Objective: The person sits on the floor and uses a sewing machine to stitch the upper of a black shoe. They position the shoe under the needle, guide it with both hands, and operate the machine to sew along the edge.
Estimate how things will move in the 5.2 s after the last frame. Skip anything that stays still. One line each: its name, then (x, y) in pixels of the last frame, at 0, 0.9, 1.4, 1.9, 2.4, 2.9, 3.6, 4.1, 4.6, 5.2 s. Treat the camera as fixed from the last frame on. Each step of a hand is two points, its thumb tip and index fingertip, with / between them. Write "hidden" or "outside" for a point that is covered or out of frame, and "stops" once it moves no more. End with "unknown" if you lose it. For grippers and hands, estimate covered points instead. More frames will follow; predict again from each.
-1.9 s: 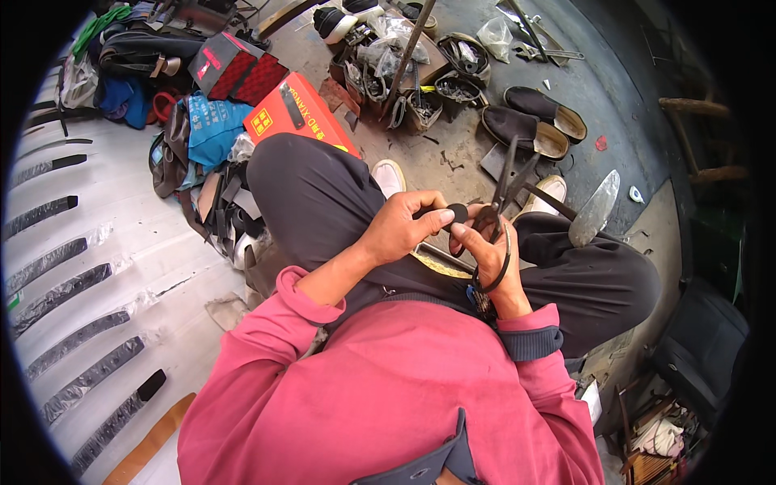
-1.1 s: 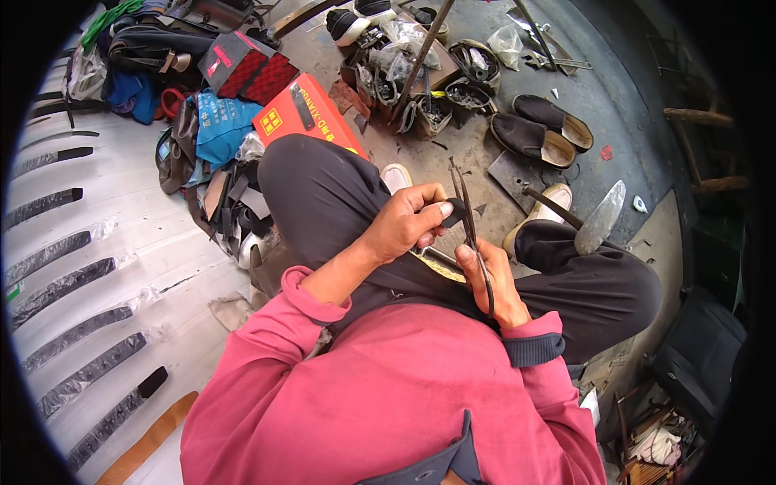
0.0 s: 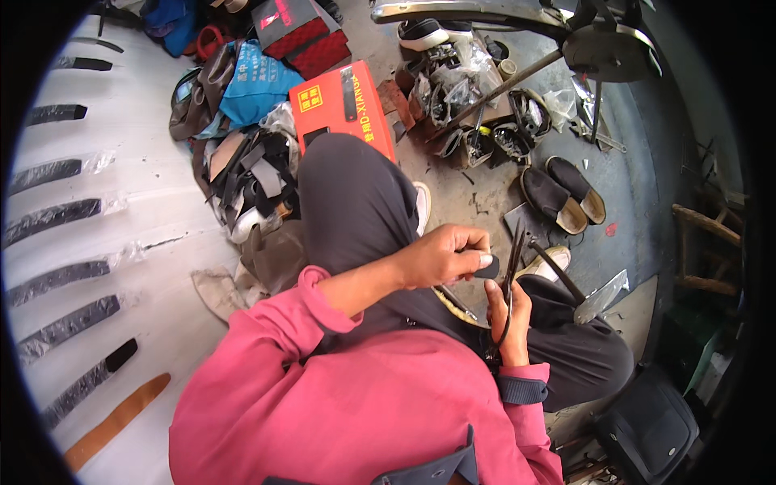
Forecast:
metal scissors: (509, 276) (493, 119) stops
small black patch: (487, 267) (461, 205) (478, 222) (562, 212) (554, 201) (571, 205) (619, 309) (550, 265) (599, 227) (597, 211)
black slip-on shoe: (552, 200) (552, 200) (552, 200) (552, 200) (547, 197) (538, 200) (509, 224) (514, 212) (520, 204) (519, 187)
iron shoe last stand: (559, 273) (559, 273) (559, 273) (559, 273) (559, 273) (559, 273) (559, 273) (566, 273) (591, 238) (595, 220)
left hand: (490, 261)/(477, 266) (455, 204)/(450, 208) (469, 205)/(469, 219) (462, 232)/(472, 223) (484, 212)/(491, 214) (508, 228)/(489, 154) (501, 259)/(499, 188) (506, 260)/(503, 188) (505, 255)/(499, 188) (507, 234)/(490, 175)
right hand: (489, 284)/(492, 293) (492, 140)/(491, 132) (486, 227)/(488, 210) (560, 213)/(557, 214) (553, 201)/(552, 204) (572, 213)/(562, 204) (621, 313)/(615, 307) (549, 270)/(550, 269) (599, 228)/(597, 230) (597, 208)/(598, 212)

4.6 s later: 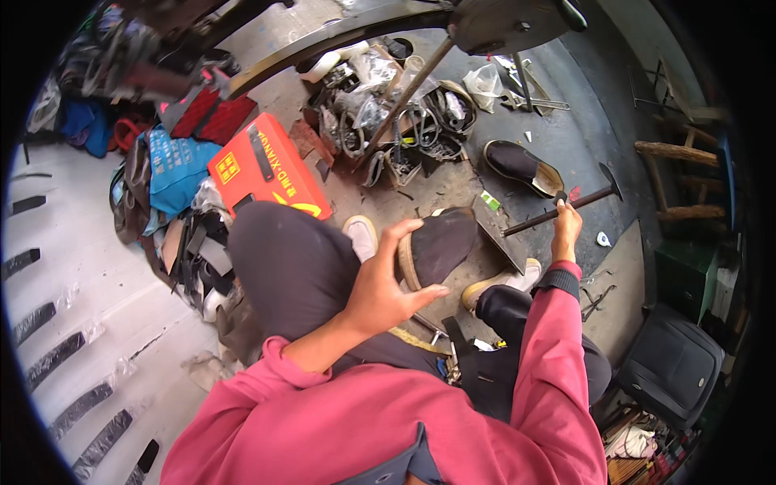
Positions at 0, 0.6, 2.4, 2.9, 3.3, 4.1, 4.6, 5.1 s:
small black patch: (560, 198) (554, 180) (375, 144) hidden hidden hidden hidden hidden
black slip-on shoe: (439, 246) (441, 215) (206, 261) (266, 201) (318, 176) (425, 264) (373, 181) (307, 206)
iron shoe last stand: (554, 213) (555, 192) (568, 181) stops
left hand: (444, 292)/(418, 225) (440, 271)/(407, 212) (221, 219)/(232, 178) (219, 219)/(238, 175) (243, 195)/(260, 156) (315, 233)/(337, 175) (319, 126)/(338, 95) (305, 153)/(300, 124)
right hand: (560, 199)/(560, 201) (553, 178)/(556, 181) (382, 156)/(384, 158) (350, 177)/(356, 166) (364, 165)/(383, 151) (470, 189)/(467, 182) (489, 150)/(502, 152) (446, 151)/(448, 152)

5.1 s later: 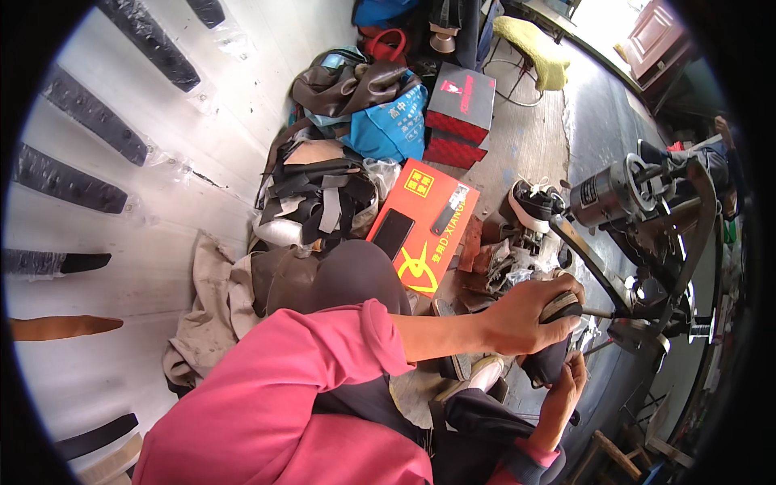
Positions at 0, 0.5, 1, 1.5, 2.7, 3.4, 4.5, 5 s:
black slip-on shoe: (549, 346) (553, 341) (559, 345) (543, 346) (557, 356) (558, 353) (555, 369) (546, 368)
left hand: (571, 325)/(576, 305) (578, 319)/(579, 301) (582, 316)/(582, 306) (580, 313)/(576, 304) (585, 333)/(588, 321) (586, 332)/(588, 319) (539, 368)/(582, 332) (543, 380)/(574, 322)
right hand: (563, 363)/(564, 365) (549, 368)/(556, 350) (572, 380)/(570, 364) (530, 379)/(522, 387) (557, 385)/(563, 359) (562, 373)/(563, 352) (542, 374)/(553, 353) (518, 392)/(531, 385)

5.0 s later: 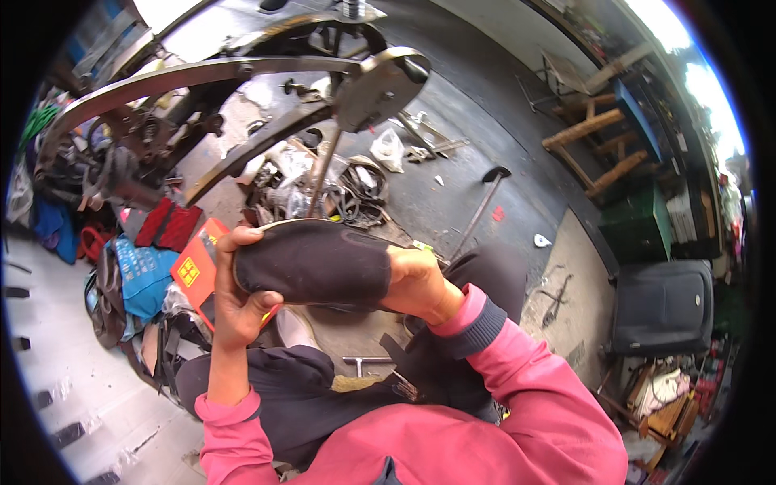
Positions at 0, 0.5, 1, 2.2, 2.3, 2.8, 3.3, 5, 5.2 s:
black slip-on shoe: (315, 263) (319, 264) (326, 267) (331, 268) (331, 269) (328, 268) (343, 265) (342, 276) (344, 279)
left hand: (284, 301)/(254, 228) (272, 296)/(243, 228) (284, 290)/(256, 228) (310, 282)/(293, 228) (297, 274)/(294, 226) (294, 258)/(287, 231) (317, 280)/(301, 238) (320, 296)/(302, 239) (320, 300)/(306, 244)
right hand: (356, 286)/(356, 269) (384, 262)/(357, 274) (377, 270)/(309, 250) (361, 263)/(329, 237) (368, 268)/(333, 237) (384, 264)/(337, 238) (385, 264)/(358, 246) (367, 280)/(397, 209) (395, 272)/(352, 241)

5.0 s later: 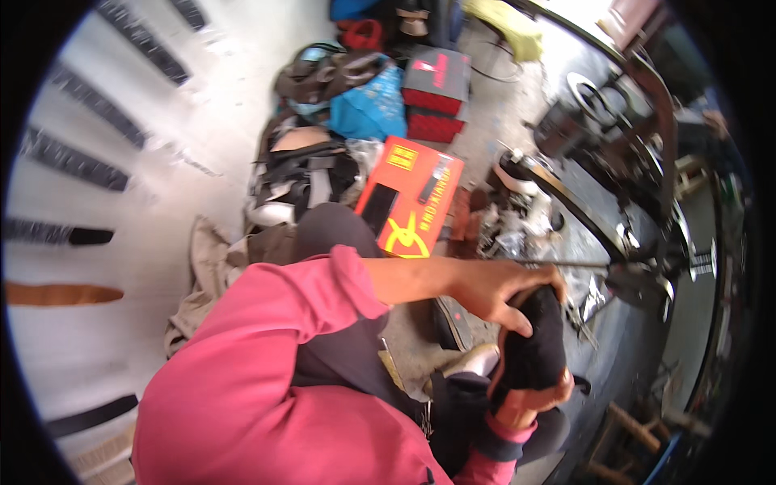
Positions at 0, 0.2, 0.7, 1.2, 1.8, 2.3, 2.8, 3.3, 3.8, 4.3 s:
left hand: (521, 334)/(557, 301) (513, 334)/(552, 303) (514, 330)/(538, 297) (527, 302)/(533, 295) (514, 347)/(540, 305) (509, 341)/(529, 306) (520, 308)/(528, 302) (502, 342)/(531, 305) (512, 337)/(537, 300) (501, 330)/(534, 303)
right hand: (542, 361)/(581, 348) (555, 377)/(543, 325) (548, 355)/(536, 311) (535, 367)/(528, 312) (553, 384)/(535, 314) (550, 363)/(534, 311) (538, 372)/(525, 320) (542, 375)/(523, 318) (550, 370)/(530, 320) (550, 361)/(531, 317)

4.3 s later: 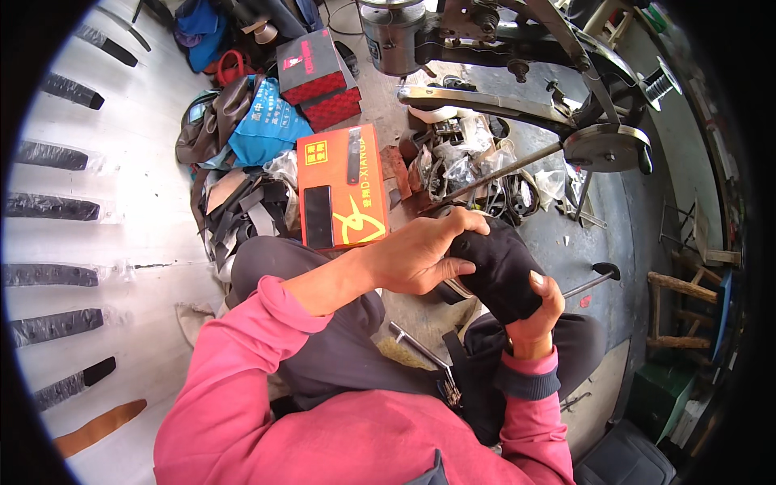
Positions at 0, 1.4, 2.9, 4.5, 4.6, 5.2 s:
black slip-on shoe: (498, 269) (504, 260) (479, 248) (458, 115) (457, 115) (471, 123)
left hand: (468, 271)/(485, 228) (472, 259)/(487, 220) (445, 241)/(452, 208) (424, 110)/(404, 70) (424, 110)/(405, 73) (428, 116)/(413, 83)
right hand: (538, 279)/(499, 241) (552, 263)/(517, 240) (520, 242)/(493, 228) (512, 113)/(505, 117) (519, 113)/(512, 116) (519, 93)/(518, 82)

